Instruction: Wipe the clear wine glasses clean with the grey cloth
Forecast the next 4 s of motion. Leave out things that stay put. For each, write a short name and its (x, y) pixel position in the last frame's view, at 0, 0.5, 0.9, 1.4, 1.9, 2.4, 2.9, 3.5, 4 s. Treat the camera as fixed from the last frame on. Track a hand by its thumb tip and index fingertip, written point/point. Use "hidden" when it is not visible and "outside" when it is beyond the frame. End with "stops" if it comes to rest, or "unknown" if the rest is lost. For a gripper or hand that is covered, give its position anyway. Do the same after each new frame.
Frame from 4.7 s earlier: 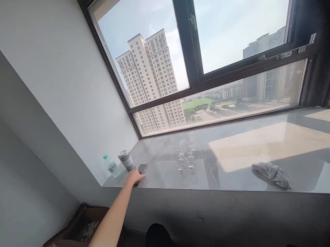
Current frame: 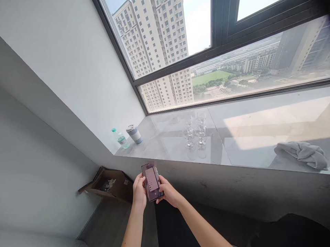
smartphone: (152, 181) (152, 181) (152, 181) (152, 181) (152, 181) (152, 182) (153, 182) (153, 181) (151, 168)
left hand: (146, 176)/(146, 172) (144, 176)/(145, 172) (144, 176)/(145, 172) (145, 176)/(146, 172) (145, 176)/(146, 172) (147, 177)/(147, 173) (151, 177)/(149, 173) (154, 175)/(151, 173) (156, 165)/(149, 160)
right hand: (160, 191)/(152, 179) (160, 192)/(151, 178) (160, 193)/(152, 178) (160, 190)/(152, 178) (155, 199)/(152, 180) (156, 193)/(152, 181) (160, 192)/(153, 181) (161, 193)/(152, 181) (163, 190)/(156, 177)

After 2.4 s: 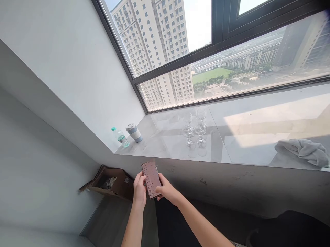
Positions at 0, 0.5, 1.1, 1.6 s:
smartphone: (152, 180) (153, 180) (153, 179) (151, 166)
left hand: (147, 175)/(147, 171) (151, 175)/(149, 171) (154, 174)/(151, 171) (156, 163)/(149, 159)
right hand: (156, 191)/(152, 179) (159, 190)/(153, 179) (161, 191)/(152, 179) (163, 188)/(156, 175)

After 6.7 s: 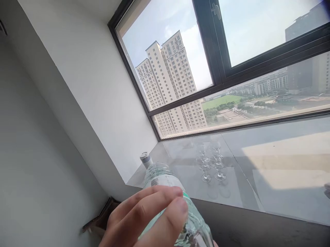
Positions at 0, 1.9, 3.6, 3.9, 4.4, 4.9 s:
plastic water bottle with green cap: hidden (177, 213) (142, 164) stops
grey cloth: (327, 191) (327, 191) (297, 176) (293, 177) (276, 174) (279, 174)

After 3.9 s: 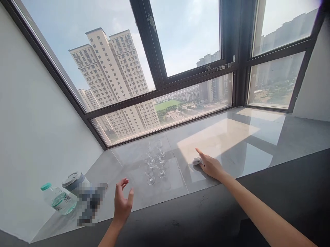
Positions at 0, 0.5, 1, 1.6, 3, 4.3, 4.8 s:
grey cloth: (200, 163) (192, 163) (193, 165) (196, 167) (197, 164) stops
left hand: (132, 187)/(126, 178) (153, 172)/(150, 171) (154, 179)/(153, 176) (154, 179)/(153, 176) (151, 173)/(152, 172) (162, 174)/(159, 172) (163, 167)/(163, 167)
right hand: (203, 163)/(196, 149) (193, 163)/(189, 151) (193, 166)/(184, 156) (194, 163)/(187, 155) (197, 165)/(193, 159) stops

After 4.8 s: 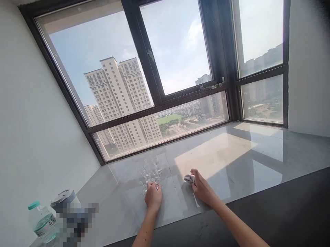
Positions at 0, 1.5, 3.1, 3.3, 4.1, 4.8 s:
grey cloth: (191, 180) (180, 169) hidden (181, 173) (192, 178) (209, 174)
clear wine glass: (157, 180) (171, 176) hidden hidden (167, 179) (180, 158)
left hand: (159, 185)/(159, 186) (166, 184)/(169, 182) unknown
right hand: (195, 182)/(191, 174) (183, 171)/(182, 163) unknown

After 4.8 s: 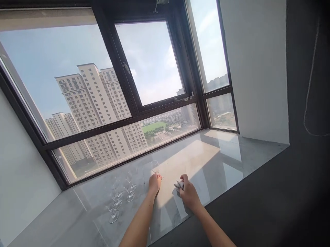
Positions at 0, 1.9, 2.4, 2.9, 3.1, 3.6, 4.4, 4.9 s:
clear wine glass: (156, 171) (150, 176) stops

